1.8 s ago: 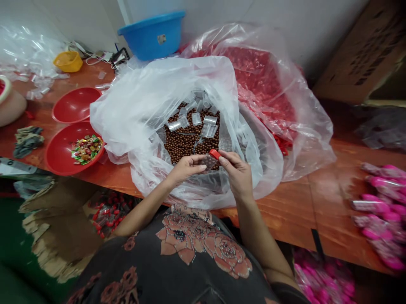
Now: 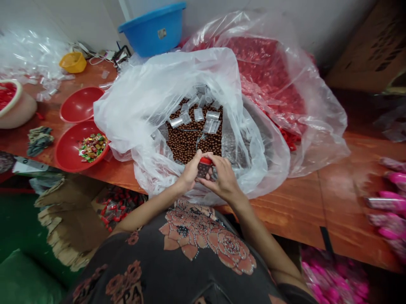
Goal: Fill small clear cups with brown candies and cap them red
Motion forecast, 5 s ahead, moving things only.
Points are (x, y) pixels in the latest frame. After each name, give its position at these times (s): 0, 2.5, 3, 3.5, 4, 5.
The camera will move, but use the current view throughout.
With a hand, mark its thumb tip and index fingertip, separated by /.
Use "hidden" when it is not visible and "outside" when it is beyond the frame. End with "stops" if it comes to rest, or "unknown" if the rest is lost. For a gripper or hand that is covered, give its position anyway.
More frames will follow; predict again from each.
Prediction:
small clear cup: hidden hidden (176, 143) (188, 147) (192, 147) (197, 150)
red plastic cap: hidden hidden hidden hidden (300, 154) (317, 159)
left hand: (202, 149)/(215, 153) (164, 141)/(169, 138) (173, 147)/(178, 137) (189, 151)/(193, 143) (192, 151)/(193, 143) (194, 155)/(196, 146)

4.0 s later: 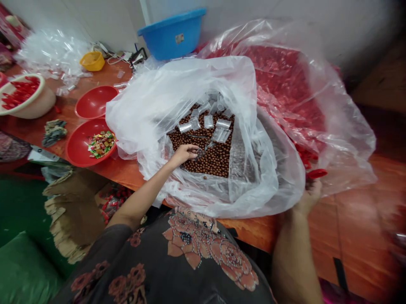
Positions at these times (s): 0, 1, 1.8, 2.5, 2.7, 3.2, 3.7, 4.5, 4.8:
small clear cup: (199, 153) (204, 158) (215, 160) (216, 161) (215, 161) (209, 167) (214, 170) (210, 165) (212, 169)
red plastic cap: (316, 174) (338, 184) (297, 186) (248, 172) (241, 167) (216, 163) (231, 163) (234, 157) (239, 158)
left hand: (198, 157)/(200, 149) (201, 163)/(203, 153) (215, 164)/(217, 158) (214, 167)/(215, 156) (212, 167)/(214, 156) (210, 173)/(214, 163) (210, 179)/(215, 165) (208, 176)/(209, 162) (210, 180)/(211, 166)
right hand: (294, 175)/(304, 176) (315, 180)/(363, 175) (289, 184)/(310, 181) (254, 174)/(257, 168) (250, 166)/(242, 162) (216, 169)/(217, 161) (225, 169)/(226, 162) (233, 162)/(230, 156) (234, 165)/(246, 149)

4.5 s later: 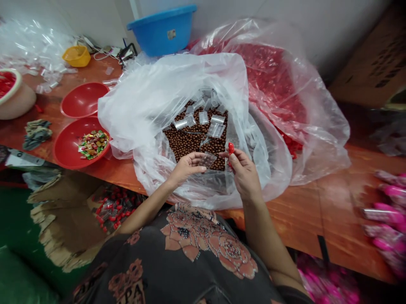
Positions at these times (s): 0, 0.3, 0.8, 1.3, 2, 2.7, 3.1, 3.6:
small clear cup: (209, 160) (210, 164) (213, 167) (210, 169) (198, 169) (192, 165) (199, 170) (197, 172)
red plastic cap: (231, 150) (236, 151) (231, 157) (214, 164) (201, 159) (200, 156) (204, 162) (207, 164)
left hand: (208, 170)/(207, 157) (209, 174)/(209, 160) (212, 177)/(213, 163) (212, 177)/(214, 163) (195, 148)/(209, 151) (190, 147)/(203, 150) (199, 151)/(209, 157) (200, 153)/(213, 154)
right hand: (230, 154)/(227, 149) (232, 158)/(242, 142) (228, 157)/(235, 155) (216, 172)/(214, 162) (204, 174)/(208, 152) (215, 152)/(211, 149) (208, 158)/(200, 155) (213, 168)/(215, 161)

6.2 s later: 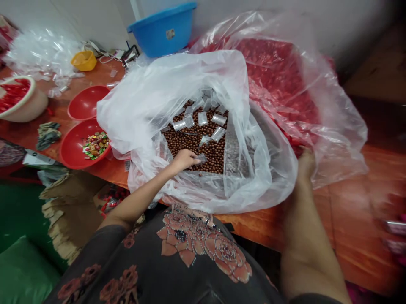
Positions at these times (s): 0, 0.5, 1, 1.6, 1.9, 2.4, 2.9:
small clear cup: (201, 158) (211, 154) (214, 152) (210, 159) (208, 163) (207, 164) (206, 169)
red plastic cap: hidden (309, 158) (345, 180) (236, 156) (217, 158) (214, 158) (211, 162)
left hand: (200, 162)/(200, 163) (216, 156)/(209, 158) (216, 157)/(211, 154) (209, 164)/(208, 155) (209, 169)/(211, 158) (206, 169)/(209, 157) (206, 165)/(207, 160)

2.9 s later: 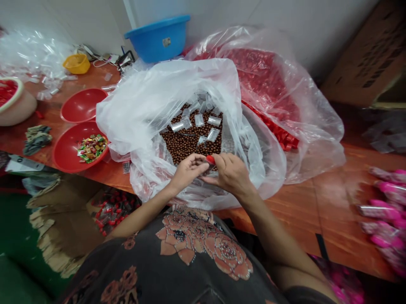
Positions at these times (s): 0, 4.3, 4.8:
left hand: (207, 162)/(207, 158) (193, 163)/(190, 156) (193, 162)/(195, 156)

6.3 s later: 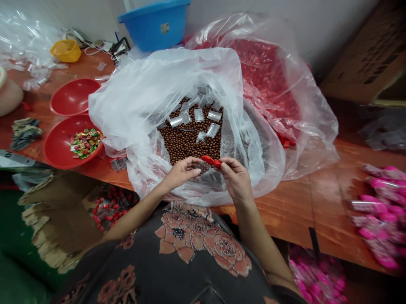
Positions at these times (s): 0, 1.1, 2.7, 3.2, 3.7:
small clear cup: (203, 166) (199, 168) (194, 181) (190, 189) hidden
red plastic cap: (213, 162) (202, 160) (194, 172) (188, 180) (121, 170)
left hand: (202, 172)/(204, 164) (203, 170)/(205, 162) (193, 158)/(205, 163) (186, 172)/(192, 166) (124, 165)/(125, 160)
right hand: (222, 164)/(221, 161) (203, 174)/(205, 157) (191, 187)/(195, 163) (185, 193)/(186, 176) (186, 189)/(181, 175)

